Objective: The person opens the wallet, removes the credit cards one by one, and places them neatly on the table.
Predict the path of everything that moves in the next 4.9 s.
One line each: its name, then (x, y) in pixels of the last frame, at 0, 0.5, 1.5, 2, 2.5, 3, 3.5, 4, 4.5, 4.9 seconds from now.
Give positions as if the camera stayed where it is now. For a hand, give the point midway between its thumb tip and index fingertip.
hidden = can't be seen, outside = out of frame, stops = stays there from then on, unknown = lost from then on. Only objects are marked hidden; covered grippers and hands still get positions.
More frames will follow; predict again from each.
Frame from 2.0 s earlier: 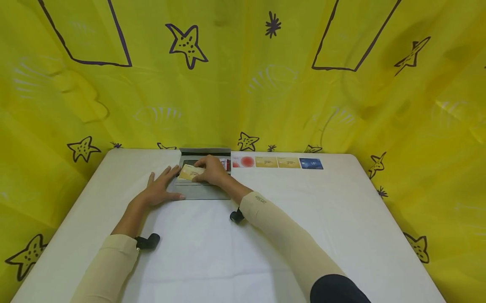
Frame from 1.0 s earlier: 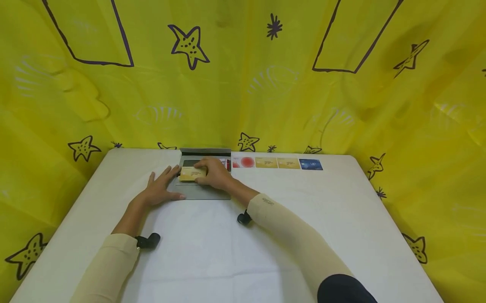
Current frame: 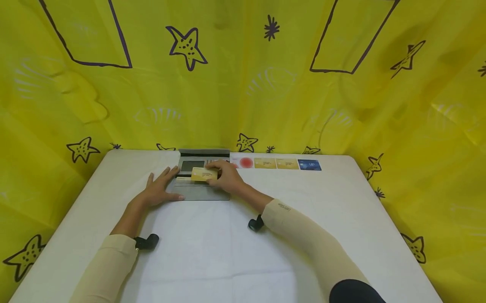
gold credit card: (204, 174) (209, 176) (221, 178) (226, 177) (232, 177) (237, 176) (241, 176) stops
right hand: (209, 175) (214, 177) (227, 178) (232, 178) (239, 177) (243, 176) (247, 176) stops

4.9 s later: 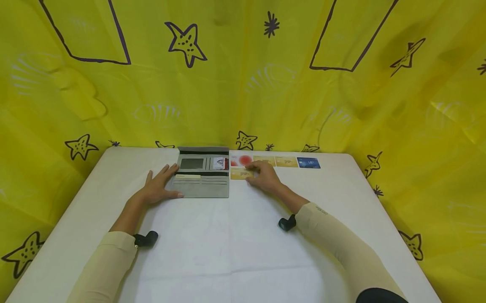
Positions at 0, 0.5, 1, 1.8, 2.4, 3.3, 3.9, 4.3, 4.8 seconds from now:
right hand: (249, 174) (250, 173) (250, 174) (253, 168) (253, 168) (245, 167) (236, 167) (228, 167) (219, 168)

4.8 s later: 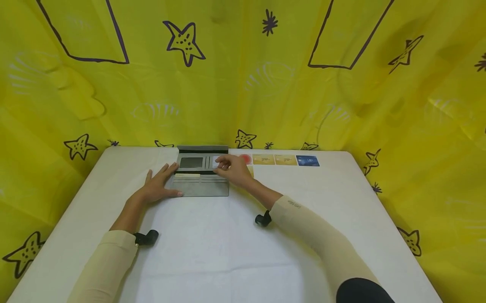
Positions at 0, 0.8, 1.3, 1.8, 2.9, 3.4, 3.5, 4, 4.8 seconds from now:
right hand: (218, 167) (207, 169) (203, 172) (199, 174) stops

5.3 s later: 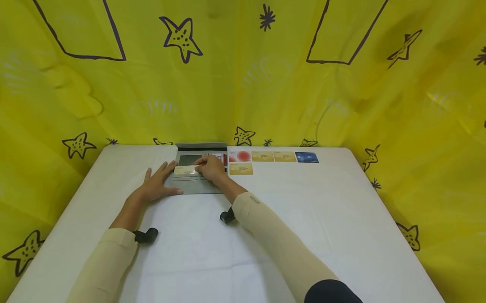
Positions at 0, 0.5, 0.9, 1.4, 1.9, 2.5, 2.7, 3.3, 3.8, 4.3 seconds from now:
gold credit card: (187, 170) (190, 165) (190, 165) (190, 166) (190, 166) (193, 165) (195, 166) (200, 167) (204, 168) (209, 168)
right hand: (198, 167) (203, 160) (203, 161) (197, 167) (197, 167) (201, 165) (203, 164) (208, 166) (211, 168) (218, 168)

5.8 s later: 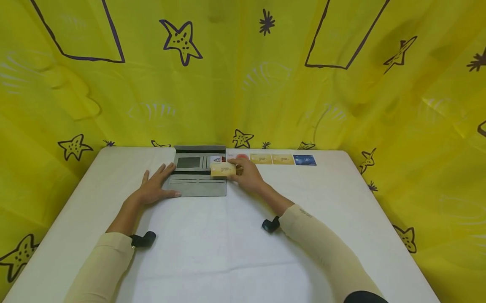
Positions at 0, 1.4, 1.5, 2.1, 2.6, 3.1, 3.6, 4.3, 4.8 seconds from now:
gold credit card: (223, 169) (242, 169) (243, 170) (249, 170) (255, 170) (259, 170) (263, 168) stops
right hand: (232, 169) (250, 169) (251, 170) (256, 170) (263, 170) (268, 169) (272, 168) stops

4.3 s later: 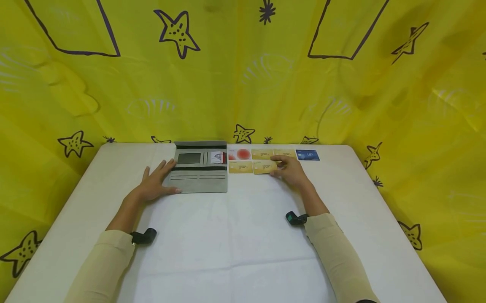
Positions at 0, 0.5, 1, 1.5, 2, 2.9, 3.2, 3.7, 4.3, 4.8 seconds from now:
right hand: (274, 166) (274, 167) (275, 168) (276, 168) (275, 168) (275, 168) (275, 167) (266, 161) (240, 158) (225, 158)

